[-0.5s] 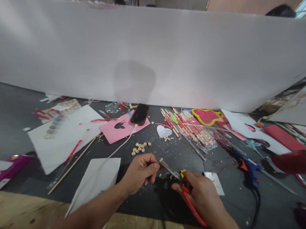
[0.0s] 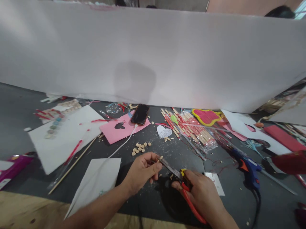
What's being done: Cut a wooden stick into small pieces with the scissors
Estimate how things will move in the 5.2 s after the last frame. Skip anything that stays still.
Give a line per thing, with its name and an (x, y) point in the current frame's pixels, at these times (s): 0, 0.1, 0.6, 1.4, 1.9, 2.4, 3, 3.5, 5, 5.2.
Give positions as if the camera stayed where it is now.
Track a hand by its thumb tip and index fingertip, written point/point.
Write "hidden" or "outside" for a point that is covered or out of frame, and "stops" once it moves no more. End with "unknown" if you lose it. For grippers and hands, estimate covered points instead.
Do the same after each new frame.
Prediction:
scissors with red and yellow handles: (181, 179) (181, 179) (181, 180) (179, 179) (180, 179) (180, 179) (182, 178) (182, 174) hidden (200, 189)
thin wooden stick: (157, 162) (157, 162) (156, 162) (159, 168) (161, 166) (160, 166) (160, 164) (163, 160) hidden (69, 199)
white rectangular sheet with green mark: (96, 186) (96, 186) (96, 186) (96, 186) (96, 186) (96, 186) (96, 186) (96, 186) (96, 186) (94, 214)
left hand: (163, 162)/(160, 164) (162, 163)/(159, 163) (159, 160)/(159, 168) (163, 168)/(162, 172) (164, 167)/(164, 167) (161, 163)/(162, 171) (164, 165)/(163, 165) (168, 161)/(166, 162) (139, 169)/(144, 170) (119, 180)/(124, 170)
right hand: (174, 182)/(185, 184) (174, 181)/(184, 182) (174, 183)/(185, 184) (172, 185)/(181, 181) (173, 182)/(182, 180) (174, 183)/(183, 181) (175, 180)/(183, 180) (180, 178)/(184, 173) unknown

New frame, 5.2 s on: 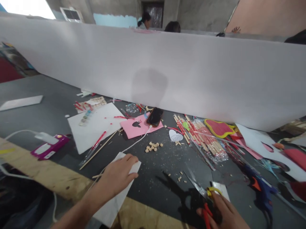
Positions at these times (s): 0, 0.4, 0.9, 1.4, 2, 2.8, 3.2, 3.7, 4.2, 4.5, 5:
scissors with red and yellow handles: (207, 197) (203, 194) (198, 193) (188, 189) (184, 189) stops
thin wooden stick: (98, 176) (131, 172) (173, 167) (174, 171) (173, 173) stops
white rectangular sheet with green mark: (113, 194) (108, 167) (112, 171) stops
left hand: (135, 171)/(139, 164) (131, 167)/(140, 158) (174, 167)/(177, 171) (178, 172)/(179, 175) (176, 174)/(178, 177) (175, 175)/(176, 180) (174, 174)/(177, 182) (171, 173)/(177, 176) (175, 179)/(176, 182) (176, 177)/(177, 181) (172, 175)/(176, 178)
right hand: (202, 206)/(207, 194) (200, 203)/(205, 191) (191, 202)/(197, 183) (176, 206)/(186, 180) (174, 203)/(182, 177) (177, 207)/(181, 175) (177, 198)/(179, 176) (178, 196)/(179, 176) (176, 202)/(180, 178) (178, 197)/(179, 181) (177, 202)/(180, 178)

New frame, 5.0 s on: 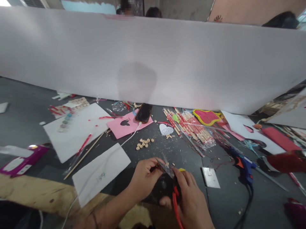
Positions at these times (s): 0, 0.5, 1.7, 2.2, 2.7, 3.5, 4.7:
scissors with red and yellow handles: (174, 179) (174, 181) (175, 182) (177, 183) stops
left hand: (163, 167)/(167, 170) (165, 172)/(166, 176) (168, 172)/(167, 175) (167, 167)/(167, 174) stops
right hand: (170, 192)/(171, 169) (169, 190)/(171, 172) (170, 189)/(172, 173) (169, 199)/(173, 172) (170, 199)/(173, 173) (171, 189)/(170, 177) (172, 188)/(171, 178)

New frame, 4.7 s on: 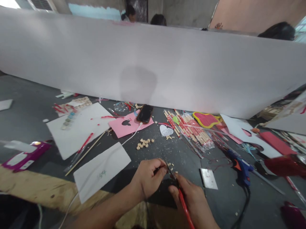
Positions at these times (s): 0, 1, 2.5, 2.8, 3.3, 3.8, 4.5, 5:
scissors with red and yellow handles: (177, 183) (177, 180) (175, 177) (174, 183) (177, 185) (174, 185) (171, 179) (172, 177)
left hand: (165, 167)/(168, 172) (168, 165)/(166, 168) (166, 170)/(168, 171) (169, 176)/(165, 178) (169, 178)/(165, 182) (165, 179)/(161, 181) (164, 176)/(161, 178) (163, 175)/(160, 177)
right hand: (171, 186)/(170, 177) (173, 191)/(176, 167) (172, 183)/(173, 165) (172, 188)/(174, 169) (178, 200)/(172, 170) (197, 170)/(191, 167) (186, 152)/(185, 154) (182, 151)/(182, 152)

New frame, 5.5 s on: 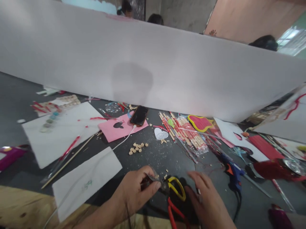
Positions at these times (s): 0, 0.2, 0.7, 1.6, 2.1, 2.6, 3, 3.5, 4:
left hand: (157, 184)/(154, 185) (159, 182)/(155, 182) (161, 187)/(160, 182) (159, 176)/(160, 181) (158, 175)/(160, 182) (160, 175)/(159, 185) (161, 176)/(160, 187) (160, 178)/(161, 182) (157, 178)/(160, 185)
right hand: (188, 185)/(183, 172) (181, 202)/(174, 184) (167, 199)/(170, 181) (164, 199)/(170, 187) (163, 200)/(169, 189) (167, 196)/(168, 189) (162, 198)/(167, 195) (166, 194)/(168, 194) (162, 202)/(169, 188)

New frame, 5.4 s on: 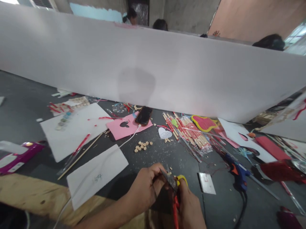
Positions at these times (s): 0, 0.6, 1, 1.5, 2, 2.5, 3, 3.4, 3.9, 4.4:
scissors with red and yellow handles: (175, 186) (175, 188) (175, 188) (177, 190) (177, 190) (177, 190) (176, 189) (176, 190) (176, 191) (177, 193)
left hand: (167, 174)/(168, 183) (162, 176)/(167, 182) (167, 181)/(165, 182) (165, 175)/(167, 178) (166, 177)/(167, 185) (164, 174)/(166, 177) (165, 183)/(166, 182) (167, 186)/(165, 182) (168, 175)/(166, 179) (167, 182)/(167, 184)
right hand: (172, 193)/(173, 185) (172, 199)/(170, 190) (177, 201)/(173, 187) (176, 196)/(174, 188) (170, 200)/(176, 190) (173, 192)/(175, 190) (171, 197)/(174, 190) (181, 199)/(173, 192) (174, 193)/(174, 190) (172, 196)/(175, 189)

